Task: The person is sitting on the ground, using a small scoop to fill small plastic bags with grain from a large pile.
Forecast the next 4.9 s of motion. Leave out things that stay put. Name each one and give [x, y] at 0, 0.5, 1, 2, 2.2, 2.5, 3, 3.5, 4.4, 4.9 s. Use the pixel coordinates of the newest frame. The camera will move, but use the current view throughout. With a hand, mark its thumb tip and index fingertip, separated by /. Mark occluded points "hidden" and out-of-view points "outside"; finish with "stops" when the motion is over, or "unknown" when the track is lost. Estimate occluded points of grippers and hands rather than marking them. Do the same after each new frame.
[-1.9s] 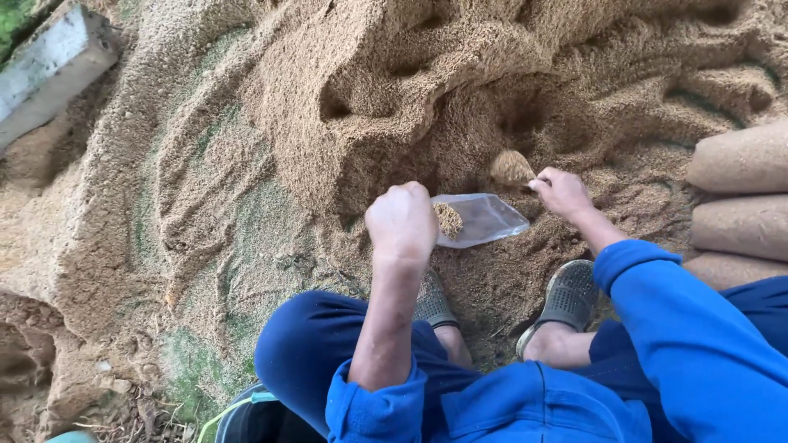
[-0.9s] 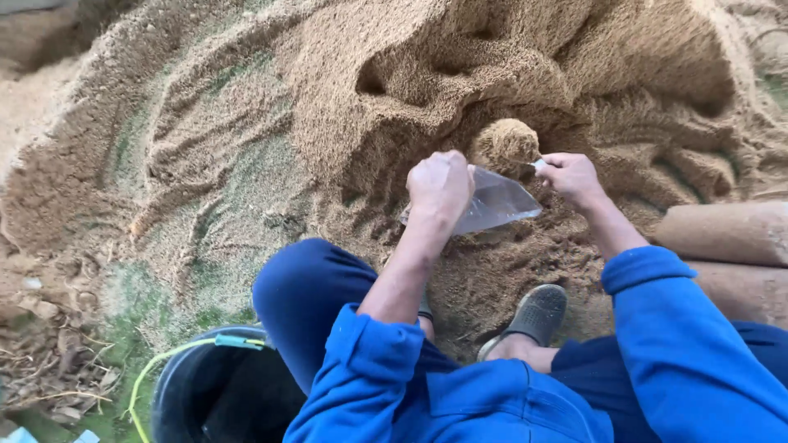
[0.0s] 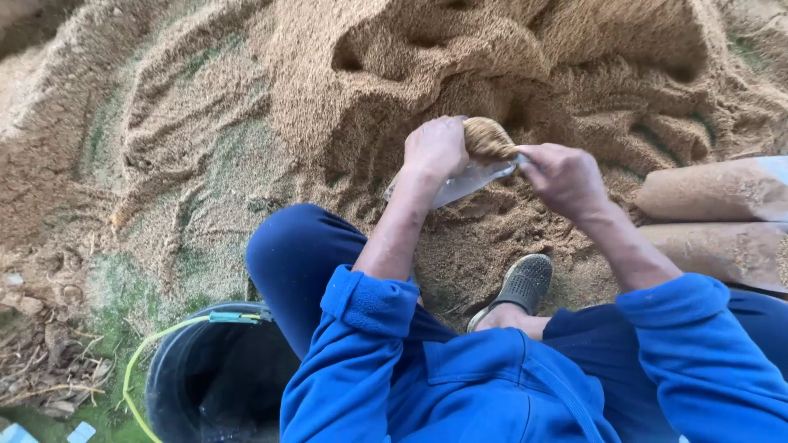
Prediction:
clear plastic bag: [468, 180] [474, 159] [474, 156] [468, 171] [462, 169] [464, 164] [472, 154] [474, 155] [466, 174] [466, 171]
white plastic scoop: [502, 148] [557, 103] [525, 149] [513, 131] [482, 146] [540, 92] [527, 118] [494, 130] [485, 147] [558, 157]
left hand: [455, 146]/[454, 146] [440, 147]/[438, 145] [436, 149]/[434, 154] [439, 142]/[439, 141] [440, 145]/[436, 145] [434, 146]/[430, 149] [436, 144]/[434, 151] [437, 146]/[435, 154] [441, 154]/[435, 154] [434, 158]/[429, 162]
right hand: [527, 165]/[519, 154] [576, 133]/[578, 128] [525, 164]/[524, 158] [541, 151]/[536, 139] [518, 161]/[507, 151] [561, 123]/[562, 116] [534, 143]/[535, 135] [505, 144]/[505, 135] [529, 161]/[515, 153] [566, 180]/[563, 177]

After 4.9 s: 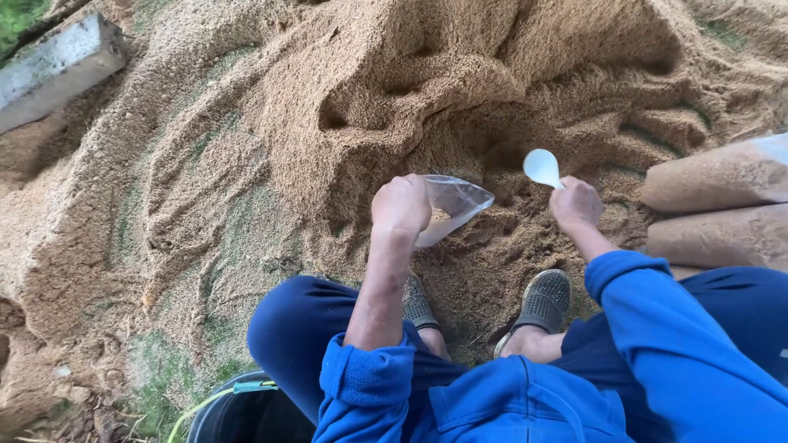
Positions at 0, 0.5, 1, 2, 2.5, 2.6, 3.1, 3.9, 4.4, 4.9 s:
white plastic scoop: [544, 170] [471, 189] [501, 145] [515, 142] [504, 190] [491, 188] [471, 174] [482, 179] [471, 162] [463, 156]
left hand: [417, 200]/[414, 204] [419, 196]/[417, 199] [421, 190]/[420, 193] [418, 201]/[414, 202] [420, 194]/[417, 197] [419, 191]/[418, 195] [421, 190]/[424, 192] [429, 184]/[427, 184] [428, 171]/[421, 166] [438, 170]/[428, 173]
right hand: [557, 190]/[554, 188] [474, 192]/[472, 189] [522, 164]/[520, 152] [540, 167]/[541, 164] [512, 205]/[514, 204] [497, 200]/[496, 199] [475, 180]/[471, 176] [512, 189]/[508, 178] [512, 166]/[515, 168] [489, 171]/[492, 169]

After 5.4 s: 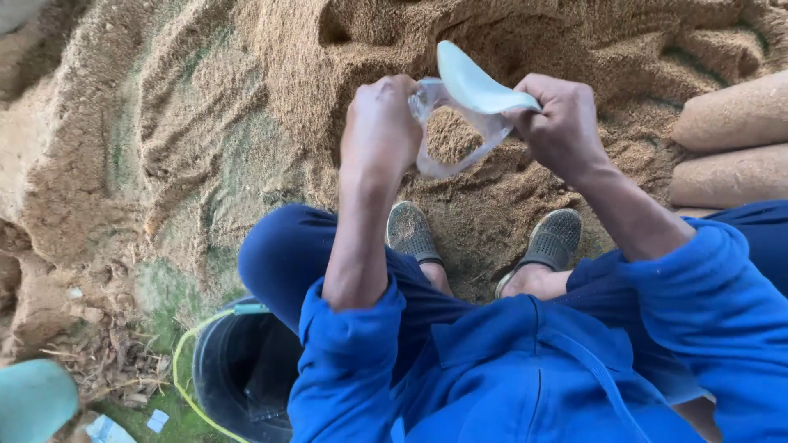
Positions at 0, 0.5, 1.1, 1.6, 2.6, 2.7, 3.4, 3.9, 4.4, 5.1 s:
clear plastic bag: [456, 130] [468, 122] [463, 131] [479, 132] [436, 57] [419, 47] [409, 27] [412, 12] [426, 18] [447, 43]
white plastic scoop: [478, 86] [490, 65] [489, 67] [487, 69] [454, 176] [457, 187] [487, 113] [453, 125] [470, 127] [504, 133]
left hand: [409, 111]/[422, 90] [417, 108]/[435, 96] [415, 102]/[419, 97] [476, 89]/[446, 110] [373, 36]/[377, 22] [350, 22]/[359, 18] [338, 17]/[347, 13] [345, 12]/[353, 10] [362, 23]/[370, 24] [388, 44]/[395, 47]
right hand: [509, 97]/[506, 117] [509, 106]/[525, 121] [516, 98]/[518, 117] [497, 97]/[515, 100] [482, 175]/[483, 179] [481, 177]/[483, 184] [506, 122]/[501, 129] [471, 128]/[467, 137] [487, 136]/[483, 142] [532, 135]/[531, 130]

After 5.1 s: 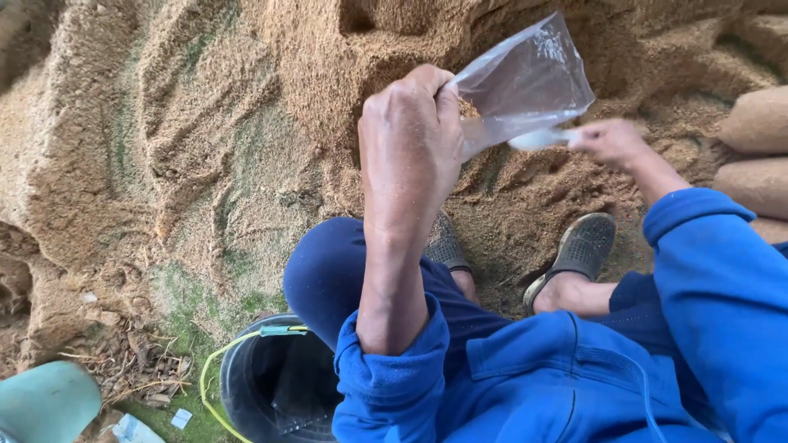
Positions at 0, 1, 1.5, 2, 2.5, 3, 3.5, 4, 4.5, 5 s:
clear plastic bag: [520, 89] [516, 157] [529, 164] [523, 174] [518, 193] [532, 174] [538, 165] [530, 192] [508, 196] [496, 198]
white plastic scoop: [544, 139] [550, 83] [543, 96] [565, 107] [555, 88] [579, 69] [520, 69] [573, 41] [606, 113] [540, 165]
left hand: [448, 87]/[455, 88] [490, 151]/[495, 156] [511, 162]/[486, 149] [497, 166]/[488, 162] [482, 155]/[474, 151] [499, 178]/[498, 170] [510, 171]/[503, 165] [505, 188]/[487, 171] [472, 155]/[470, 148] [456, 166]/[453, 152]
right hand: [576, 144]/[574, 136] [550, 127]/[546, 126] [557, 140]/[553, 141] [580, 136]/[565, 149] [560, 118]/[557, 123] [595, 100]/[588, 102] [524, 79]/[524, 70] [607, 58]/[604, 50] [664, 128]/[643, 127] [600, 145]/[630, 164]

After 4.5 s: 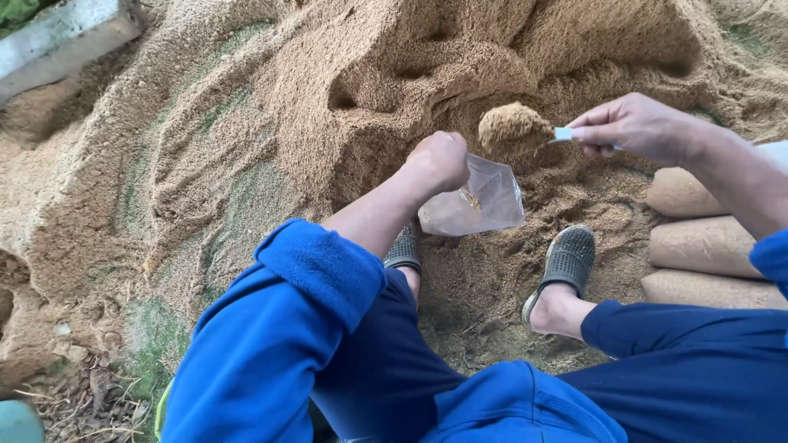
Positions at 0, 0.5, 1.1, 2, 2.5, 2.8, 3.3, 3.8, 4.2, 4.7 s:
clear plastic bag: [478, 199] [468, 200] [471, 167] [471, 166] [468, 182] [469, 182] [469, 179] [475, 160] [481, 156] [484, 161]
white plastic scoop: [539, 132] [494, 158] [554, 122] [492, 136] [528, 115] [523, 128] [481, 133] [592, 118] [565, 129] [499, 141]
left hand: [449, 164]/[448, 163] [437, 172]/[434, 164] [436, 155]/[427, 156] [433, 161]/[426, 168] [436, 172]/[436, 175] [429, 169]/[428, 182] [420, 168]/[423, 177] [438, 184]/[429, 173] [453, 177]/[438, 167] [443, 179]/[432, 175]
right hand: [578, 138]/[566, 141] [532, 141]/[554, 155] [570, 143]/[566, 145] [504, 146]/[503, 139] [555, 125]/[549, 118] [556, 135]/[545, 130] [519, 121]/[527, 130] [605, 143]/[597, 142] [566, 149]/[564, 141] [509, 151]/[508, 143]

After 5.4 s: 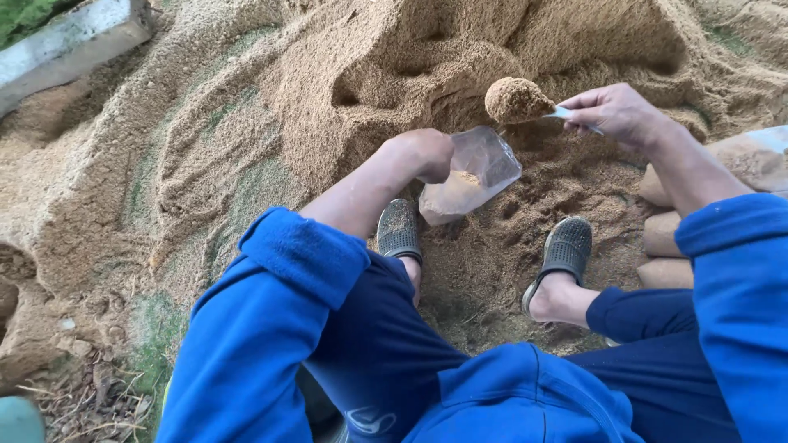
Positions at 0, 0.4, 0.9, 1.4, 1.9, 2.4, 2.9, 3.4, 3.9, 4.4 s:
clear plastic bag: [472, 176] [468, 160] [470, 160] [475, 149] [483, 141] [479, 157] [479, 157] [481, 149] [490, 134] [484, 137]
white plastic scoop: [537, 107] [483, 139] [553, 110] [550, 161] [497, 156] [518, 126] [532, 105] [531, 85] [586, 133] [491, 125]
left hand: [432, 173]/[431, 175] [435, 171]/[432, 159] [431, 182]/[418, 166] [444, 180]/[443, 164] [448, 169]/[447, 160] [445, 184]/[433, 170] [447, 172]/[442, 155] [450, 172]/[441, 155] [460, 166]/[460, 154] [466, 174]/[456, 171]
right hand: [570, 119]/[560, 108] [519, 129]/[518, 132] [578, 136]/[575, 138] [545, 185]/[545, 180] [496, 164]/[494, 158] [535, 148]/[533, 135] [567, 122]/[556, 113] [578, 103]/[568, 101] [597, 159]/[592, 156] [497, 132]/[496, 132]

